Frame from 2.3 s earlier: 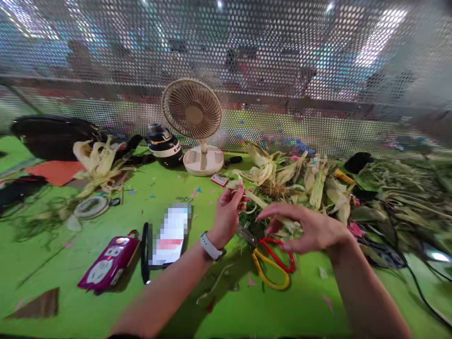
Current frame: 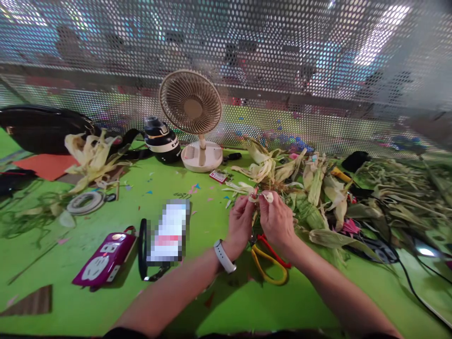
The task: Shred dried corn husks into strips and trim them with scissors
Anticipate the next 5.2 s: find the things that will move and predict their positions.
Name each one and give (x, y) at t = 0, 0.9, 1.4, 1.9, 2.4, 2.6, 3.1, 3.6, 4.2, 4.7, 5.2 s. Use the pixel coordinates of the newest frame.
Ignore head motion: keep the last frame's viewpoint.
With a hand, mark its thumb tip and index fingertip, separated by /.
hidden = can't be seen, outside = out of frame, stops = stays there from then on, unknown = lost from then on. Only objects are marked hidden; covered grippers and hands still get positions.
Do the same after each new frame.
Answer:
pale dried corn husk strip: (258, 196) (263, 204) (260, 201) (259, 199) (254, 192) (259, 193) (261, 191) (251, 190) (261, 196) (271, 204) (268, 199)
left hand: (256, 199)/(261, 196) (250, 198)/(258, 202) (250, 198)/(261, 195) (249, 194)/(261, 191) unknown
right hand: (262, 198)/(258, 197) (257, 207)/(249, 198) (260, 204)/(254, 198) (258, 204)/(253, 201) (260, 198)/(258, 197) (260, 196)/(258, 196) (261, 193)/(260, 192) (264, 201)/(261, 183) (270, 202)/(261, 197) (271, 188)/(266, 191) (270, 188)/(271, 195)

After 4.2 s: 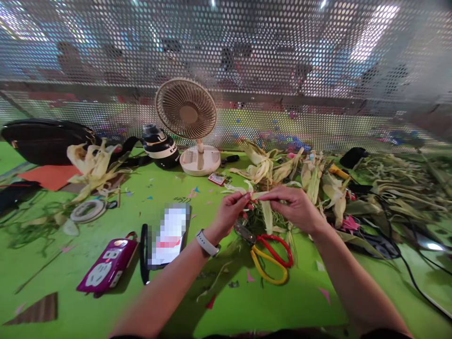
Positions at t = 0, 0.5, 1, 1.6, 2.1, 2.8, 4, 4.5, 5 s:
pale dried corn husk strip: (258, 197) (268, 204) (265, 199) (266, 200) (270, 227) (265, 210) (263, 209) (255, 207) (255, 204)
left hand: (254, 196)/(255, 199) (269, 218)/(273, 220) (264, 209)/(264, 216) (261, 205)/(260, 208) (275, 237)/(277, 241) (274, 225)/(272, 224) (263, 214)/(259, 216) (262, 210)/(253, 219) (260, 211)/(253, 220)
right hand: (267, 202)/(257, 198) (267, 188)/(263, 192) (266, 189)/(268, 195) (281, 201)/(282, 203) (257, 213)/(254, 212) (260, 200)/(258, 197) (284, 202)/(278, 206) (258, 208)/(259, 203) (257, 206)/(255, 202)

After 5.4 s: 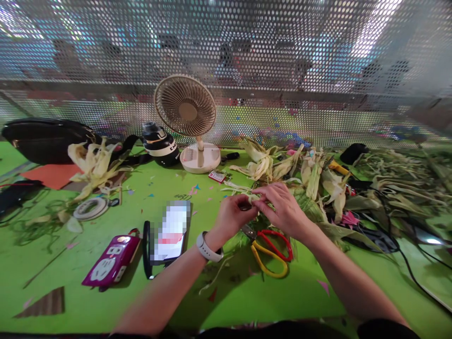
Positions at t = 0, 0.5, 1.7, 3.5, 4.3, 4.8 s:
pale dried corn husk strip: (254, 199) (253, 199) (256, 201) (255, 213) (256, 201) (258, 190)
left hand: (258, 208)/(251, 214) (258, 208)/(252, 212) (259, 208)/(251, 214) (276, 221)/(267, 221) (270, 212)/(263, 210) (253, 193)/(257, 202)
right hand: (255, 202)/(252, 194) (255, 204)/(252, 199) (259, 205)/(248, 197) (269, 192)/(260, 185) (259, 190)/(257, 194) (261, 188)/(260, 194)

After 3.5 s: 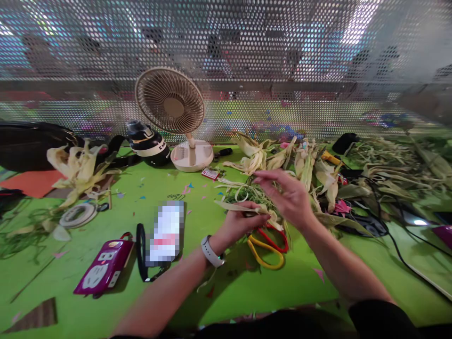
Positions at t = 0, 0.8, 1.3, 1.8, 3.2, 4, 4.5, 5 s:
pale dried corn husk strip: (249, 208) (249, 196) (250, 185) (251, 192) (226, 190) (246, 188) (244, 188) (248, 189)
left hand: (270, 215)/(261, 216) (263, 207)/(256, 206) (245, 189)/(250, 198) unknown
right hand: (260, 186)/(252, 180) (251, 185)/(250, 190) (253, 183)/(252, 189) (257, 182)/(255, 186) (246, 192)/(239, 207) (251, 185)/(245, 186) stops

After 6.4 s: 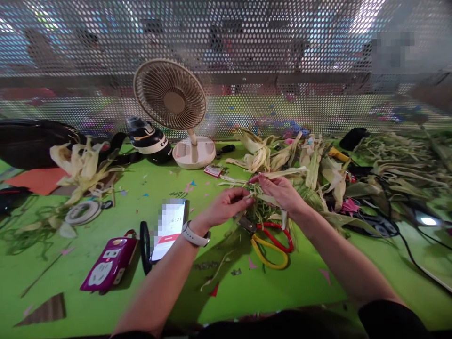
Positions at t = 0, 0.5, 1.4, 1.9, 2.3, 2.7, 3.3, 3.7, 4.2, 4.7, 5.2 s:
pale dried corn husk strip: (258, 192) (251, 192) (247, 197) (249, 192) (249, 192) (250, 202) (250, 193) (250, 194) (251, 193) (248, 199) (246, 201)
left hand: (256, 201)/(254, 205) (257, 204)/(251, 205) (254, 205)/(239, 205) (251, 197)/(247, 198) (253, 200)/(252, 199) (254, 211)/(250, 211) (253, 215)/(253, 214) (250, 214)/(252, 210) (257, 217)/(251, 216) (249, 205)/(244, 209) (247, 203)/(241, 206)
right hand: (259, 175)/(250, 185) (249, 187)/(252, 196) (250, 186)/(252, 189) (250, 189)/(250, 190) (251, 185)/(248, 182) (249, 188)/(246, 182) (244, 192)/(252, 206) (247, 189)/(249, 202) (249, 186)/(249, 199) (246, 197)/(254, 206) (247, 210)/(257, 213)

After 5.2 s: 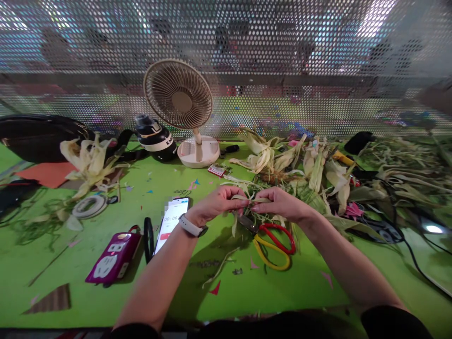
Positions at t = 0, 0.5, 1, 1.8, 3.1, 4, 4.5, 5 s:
pale dried corn husk strip: (250, 201) (250, 191) (250, 187) (250, 189) (255, 204) (257, 195) (248, 198) (251, 194)
left hand: (251, 203)/(245, 206) (246, 193)/(248, 188) (249, 184)/(241, 200) (253, 194)/(247, 202) (249, 184)/(243, 193) (253, 187)/(251, 192) (249, 189)/(247, 197) (253, 193)/(250, 200)
right hand: (251, 210)/(260, 213) (253, 194)/(255, 201) (256, 190)/(254, 195) (257, 193)/(259, 198) (251, 202)/(260, 212) (236, 211)/(233, 211) (250, 206)/(250, 210) (255, 194)/(253, 196)

